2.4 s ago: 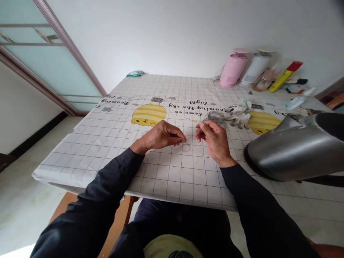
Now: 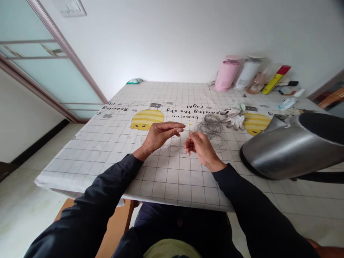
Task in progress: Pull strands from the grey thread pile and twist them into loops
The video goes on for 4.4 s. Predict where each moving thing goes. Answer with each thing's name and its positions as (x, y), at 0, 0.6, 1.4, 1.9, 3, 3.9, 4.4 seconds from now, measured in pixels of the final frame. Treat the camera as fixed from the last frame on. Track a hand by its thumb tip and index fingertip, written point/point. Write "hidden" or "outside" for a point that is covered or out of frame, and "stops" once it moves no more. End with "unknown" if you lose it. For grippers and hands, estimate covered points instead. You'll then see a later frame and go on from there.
left hand: (184, 130)/(184, 126) (179, 108)/(178, 116) (183, 123)/(185, 125) (179, 130)/(182, 126) (183, 137)/(184, 138) (184, 132)/(184, 140) (182, 136)/(181, 140)
right hand: (188, 128)/(191, 139) (187, 130)/(188, 140) (188, 131)/(194, 130) (188, 138)/(190, 143) (192, 135)/(191, 139) (197, 133)/(193, 136) (194, 133)/(192, 136)

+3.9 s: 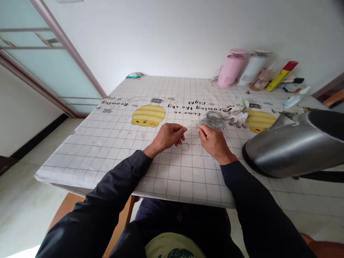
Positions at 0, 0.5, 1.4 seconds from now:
thin thread strand: (190, 136) (189, 138) (174, 141)
left hand: (187, 128)/(186, 137) (185, 133)/(183, 137) (131, 110)/(129, 111)
right hand: (199, 130)/(196, 133) (197, 130)/(194, 133) (191, 136)/(198, 143)

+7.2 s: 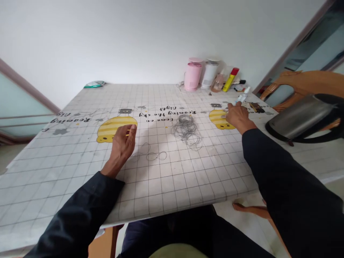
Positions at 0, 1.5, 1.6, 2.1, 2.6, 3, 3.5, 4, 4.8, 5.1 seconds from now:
left hand: (135, 125)/(136, 128) (143, 138)/(143, 139) (141, 136)/(142, 136) (147, 145)/(147, 144) (146, 143)/(147, 144) (147, 137)/(148, 141) (145, 130)/(144, 134) (145, 134)/(144, 136) (145, 135)/(146, 139) (150, 138)/(149, 142)

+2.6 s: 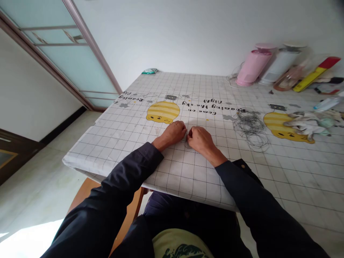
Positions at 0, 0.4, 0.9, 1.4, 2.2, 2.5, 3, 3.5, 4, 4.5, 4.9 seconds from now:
thin thread strand: (187, 138) (190, 135) (190, 135) (191, 137) (192, 139) (193, 138) (193, 137) (194, 137) (196, 138) stops
left hand: (184, 130)/(184, 131) (188, 124)/(188, 128) (190, 116)/(188, 120) (189, 120)/(188, 122) (189, 121)/(189, 125) (192, 124)/(191, 128) (194, 118)/(191, 131) (198, 116)/(186, 129) (198, 121)/(191, 129) (201, 127)/(197, 129) (192, 119)/(190, 122)
right hand: (189, 135)/(190, 136) (192, 131)/(191, 133) (190, 124)/(190, 125) (193, 125)/(194, 127) (196, 123)/(197, 128) (197, 121)/(199, 127) (197, 121)/(199, 126) (198, 122)/(200, 126) (200, 119)/(203, 125) (205, 116)/(208, 122) (202, 119)/(205, 123)

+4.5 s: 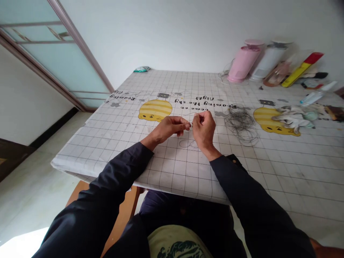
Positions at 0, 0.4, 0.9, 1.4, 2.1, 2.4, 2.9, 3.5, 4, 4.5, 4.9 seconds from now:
left hand: (191, 124)/(188, 126) (182, 116)/(181, 120) (182, 117)/(180, 121) (183, 128)/(180, 133) (186, 131)/(183, 135) (185, 131)/(179, 137) (179, 114)/(181, 115) (177, 112)/(178, 117) (185, 122)/(187, 120) (182, 116)/(184, 115) (178, 112)/(174, 115)
right hand: (196, 113)/(198, 119) (192, 116)/(195, 120) (194, 117)/(196, 120) (192, 115)/(195, 119) (188, 122)/(190, 126) (185, 122)/(187, 128) (185, 122)/(186, 127) (183, 124)/(184, 128) (191, 116)/(191, 120) (195, 113)/(195, 117) (195, 113)/(195, 117)

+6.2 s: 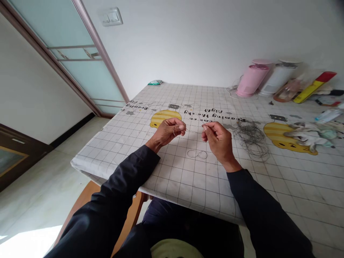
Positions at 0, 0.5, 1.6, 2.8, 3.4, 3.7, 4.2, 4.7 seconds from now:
thin thread strand: (195, 142) (195, 143) (198, 145) (197, 140) (199, 140) (198, 144) (196, 145) (198, 148)
left hand: (186, 126)/(181, 129) (186, 130)/(181, 137) (199, 142)/(197, 145) (195, 137)/(193, 140) (196, 133)/(194, 137) (195, 128)/(190, 133) (191, 133)/(191, 137) (196, 137)/(196, 125)
right hand: (203, 126)/(203, 130) (202, 127)/(202, 131) (202, 136)/(197, 135) (199, 132)/(204, 133) (202, 126)/(204, 129) (215, 119)/(204, 124) (202, 128)/(198, 128) (205, 127)/(201, 126)

